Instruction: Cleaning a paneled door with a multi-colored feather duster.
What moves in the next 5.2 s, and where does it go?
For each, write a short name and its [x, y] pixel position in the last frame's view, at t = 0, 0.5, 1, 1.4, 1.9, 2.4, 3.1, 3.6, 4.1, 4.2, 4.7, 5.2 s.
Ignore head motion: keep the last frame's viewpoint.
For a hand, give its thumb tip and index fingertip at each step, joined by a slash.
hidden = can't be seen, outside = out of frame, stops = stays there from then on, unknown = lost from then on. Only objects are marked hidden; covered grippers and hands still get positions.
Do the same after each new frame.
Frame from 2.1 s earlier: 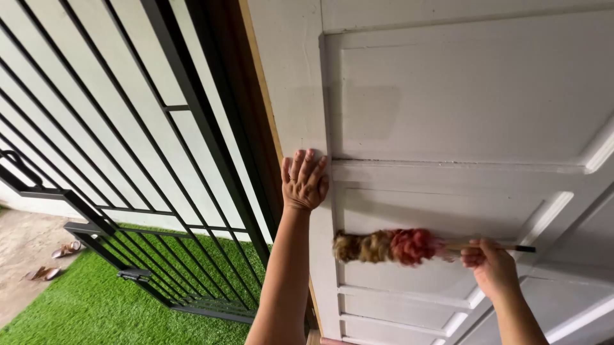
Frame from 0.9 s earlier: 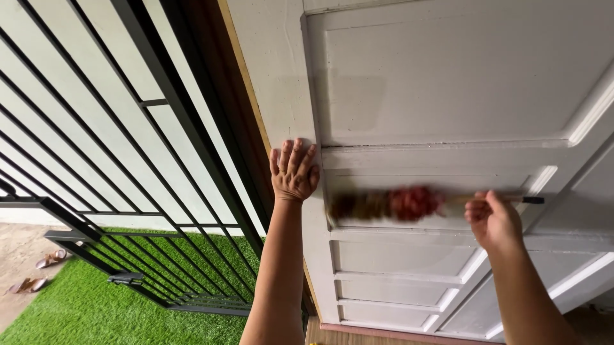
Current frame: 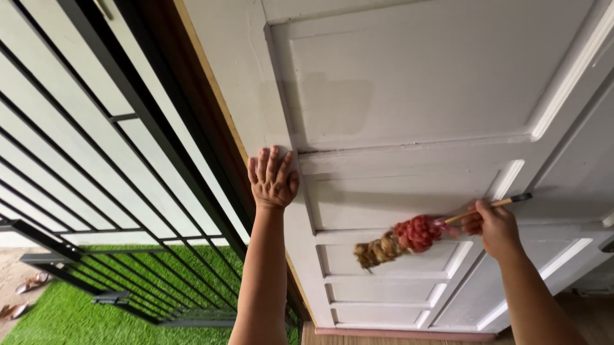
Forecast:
multi-colored feather duster: [415, 235] [412, 234] [388, 246] [383, 255] [375, 225] [438, 220] [429, 224] [404, 224] [402, 222] [378, 226] [483, 213] [487, 256]
left hand: [292, 170]/[289, 150] [293, 170]/[290, 150] [293, 167]/[289, 147] [295, 166]/[292, 146] [300, 167]/[296, 147] [304, 166]/[300, 144] [304, 164]/[300, 142] [305, 166]/[302, 145] [303, 167]/[301, 146] [302, 167]/[302, 148] [305, 163]/[302, 142] [317, 164]/[312, 141]
right hand: [480, 200]/[472, 208] [493, 225]/[482, 231] [493, 264]/[464, 278] [461, 319]/[449, 309] [423, 262]/[420, 256] [449, 254]/[445, 250] [428, 257]/[430, 251] [410, 262]/[409, 256] [389, 260]/[389, 254] [378, 258]/[378, 254] [455, 253]/[453, 249] [479, 288]/[483, 282]

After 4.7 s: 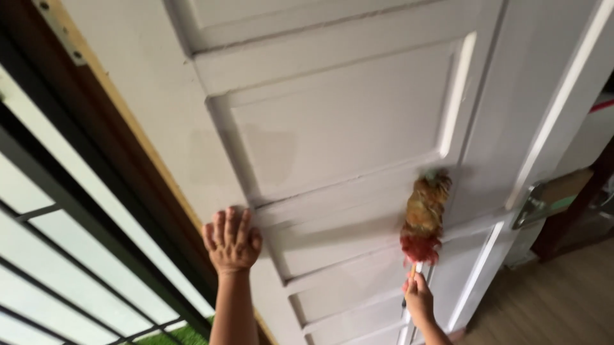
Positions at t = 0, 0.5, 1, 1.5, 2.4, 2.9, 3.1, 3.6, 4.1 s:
multi-colored feather duster: [421, 235] [435, 272] [436, 278] [465, 151] [342, 157] [441, 134] [402, 141] [288, 186] [412, 173]
left hand: [254, 228]/[246, 208] [266, 226]/[256, 204] [273, 223]/[263, 200] [272, 220]/[265, 199] [266, 222]/[260, 201] [261, 224]/[255, 204] [262, 224]/[258, 204] [261, 227]/[257, 209] [260, 230]/[256, 211]
right hand: [410, 279]/[407, 274] [438, 306]/[439, 298] [425, 268]/[424, 263] [452, 208]/[449, 203] [342, 219]/[348, 201] [410, 205]/[412, 193] [367, 209]/[369, 202] [320, 237]/[322, 233] [372, 227]/[371, 225]

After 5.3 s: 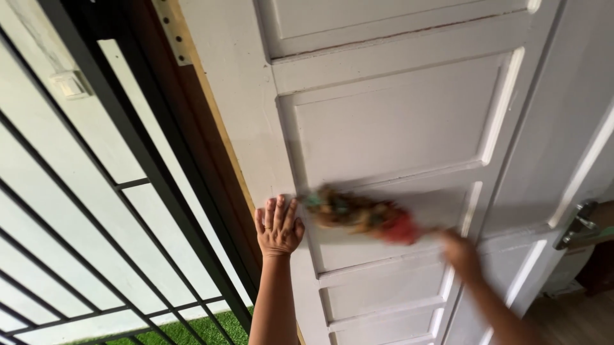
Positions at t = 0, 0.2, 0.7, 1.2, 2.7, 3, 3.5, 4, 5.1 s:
multi-colored feather duster: [386, 222] [484, 197] [451, 188] [454, 182] [359, 169] [315, 169] [336, 201] [492, 114] [590, 98]
left hand: [297, 216]/[294, 198] [297, 218]/[294, 199] [297, 222]/[294, 203] [298, 219]/[293, 200] [301, 214]/[298, 194] [295, 214]/[293, 196] [300, 215]/[296, 198] [301, 193]/[291, 172] [435, 175]/[433, 149]
right hand: [450, 241]/[435, 230] [562, 214]/[552, 206] [524, 186]/[516, 184] [544, 197]/[524, 183] [371, 220]/[372, 203] [337, 221]/[339, 215] [374, 242]/[373, 235] [461, 199]/[461, 188] [543, 168]/[542, 167]

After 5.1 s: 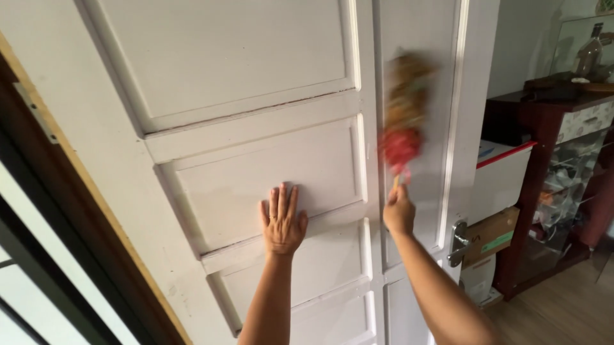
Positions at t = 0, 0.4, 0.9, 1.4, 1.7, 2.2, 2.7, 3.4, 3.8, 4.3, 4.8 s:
multi-colored feather duster: [402, 133] [388, 64] [412, 59] [461, 140] [466, 199] [418, 271] [423, 285] [454, 292] [447, 344] [469, 272] [440, 331]
left hand: [302, 213]/[293, 189] [309, 216]/[297, 194] [308, 219]/[294, 198] [363, 231]/[357, 209] [392, 231]/[385, 213] [389, 226]/[383, 211] [394, 190]/[384, 177] [418, 338]/[413, 311] [395, 343]/[391, 322] outside/[392, 328] outside/[381, 343]
right hand: [389, 192]/[390, 191] [409, 118]/[411, 114] [422, 118]/[423, 116] [430, 198]/[431, 193] [433, 244]/[434, 241] [404, 310]/[401, 312] [410, 325]/[410, 326] [430, 344]/[430, 341] outside [455, 319]/[455, 315] outside

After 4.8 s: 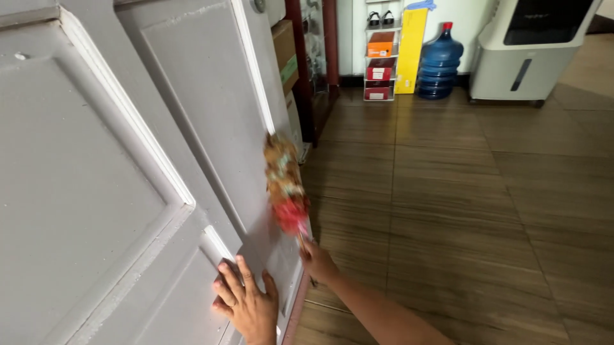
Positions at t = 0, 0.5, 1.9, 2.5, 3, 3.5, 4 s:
multi-colored feather duster: [288, 200] [221, 153] [279, 101] [259, 125] [214, 224] [195, 206] [200, 180]
left hand: [264, 271]/[237, 258] [270, 275]/[240, 256] [195, 286]/[141, 284] [141, 309]/[118, 301] [139, 337]/outside outside outside
right hand: [300, 253]/[301, 248] [269, 206]/[268, 209] [290, 176]/[286, 180] [297, 208]/[287, 202] [281, 264]/[274, 262] [273, 265]/[268, 263] [263, 266]/[261, 267]

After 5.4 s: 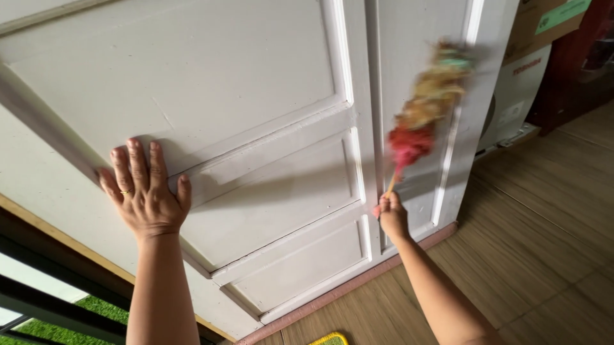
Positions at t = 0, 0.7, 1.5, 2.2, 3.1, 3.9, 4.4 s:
multi-colored feather duster: [415, 131] [395, 152] [461, 162] [459, 124] [477, 77] [451, 53] [418, 53]
right hand: [383, 197]/[380, 200] [377, 213]/[376, 214] [408, 196]/[402, 202] [396, 182]/[390, 188] [429, 156]/[418, 160] [451, 151]/[443, 146] [439, 152]/[435, 144]

